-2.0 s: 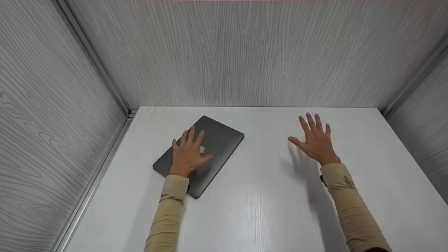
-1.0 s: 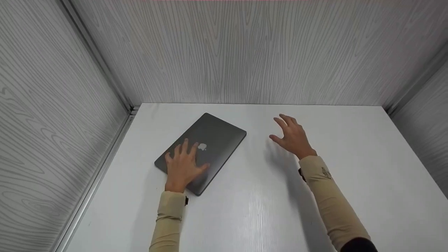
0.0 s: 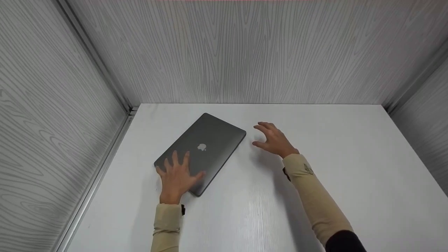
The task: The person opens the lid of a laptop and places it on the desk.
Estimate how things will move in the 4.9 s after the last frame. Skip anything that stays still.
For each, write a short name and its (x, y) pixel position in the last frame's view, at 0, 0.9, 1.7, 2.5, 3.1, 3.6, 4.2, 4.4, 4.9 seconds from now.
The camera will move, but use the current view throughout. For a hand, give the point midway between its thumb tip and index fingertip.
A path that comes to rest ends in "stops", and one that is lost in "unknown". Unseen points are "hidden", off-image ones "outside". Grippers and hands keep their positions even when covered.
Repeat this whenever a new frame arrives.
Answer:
left hand: (193, 159) (193, 171) (187, 177) (192, 181) (192, 179) (191, 179) (192, 178) (191, 176) (192, 173)
right hand: (251, 132) (244, 135) (238, 139) (233, 143) (232, 138) (229, 139) (231, 140) (232, 141) (236, 142)

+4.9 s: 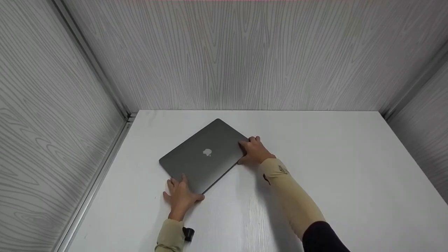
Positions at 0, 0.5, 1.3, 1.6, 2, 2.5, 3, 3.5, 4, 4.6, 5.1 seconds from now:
gray Apple laptop: (207, 154) (212, 152) (218, 153) (221, 153) (225, 153) (226, 154) (233, 154) (238, 155) (244, 156) (249, 156) (253, 156)
left hand: (191, 181) (193, 178) (194, 176) (196, 176) (199, 175) (199, 175) (205, 173) (209, 172) (213, 171) (216, 169) (220, 169)
right hand: (235, 149) (240, 150) (247, 154) (250, 155) (254, 157) (256, 159) (262, 161) (268, 163) (271, 166) (276, 169) (280, 170)

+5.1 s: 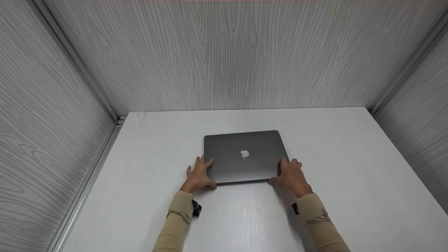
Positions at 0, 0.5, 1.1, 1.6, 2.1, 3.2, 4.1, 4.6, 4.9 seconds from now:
gray Apple laptop: (245, 155) (249, 155) (252, 156) (252, 156) (252, 158) (253, 162) stops
left hand: (212, 169) (216, 168) (218, 168) (218, 168) (218, 171) (211, 177) (210, 182) stops
right hand: (272, 168) (275, 170) (278, 170) (278, 170) (279, 171) (271, 174) (253, 176) (250, 177) (249, 178)

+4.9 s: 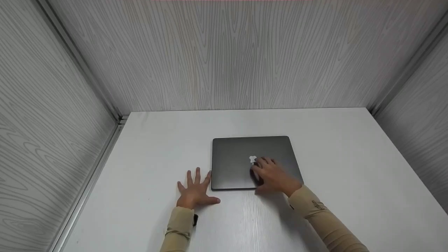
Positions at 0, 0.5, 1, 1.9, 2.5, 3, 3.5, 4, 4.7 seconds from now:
right hand: (250, 177) (250, 177) (251, 176) (254, 176) (255, 176) (254, 176) (255, 177) (256, 177) (270, 176)

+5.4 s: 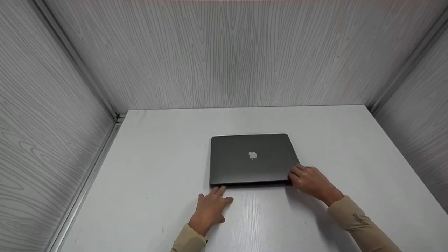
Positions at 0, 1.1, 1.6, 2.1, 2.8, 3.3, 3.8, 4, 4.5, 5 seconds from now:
right hand: (288, 172) (298, 162) (299, 154) (300, 144) (301, 139) (302, 134) (302, 130) (301, 128) (301, 124) (301, 120)

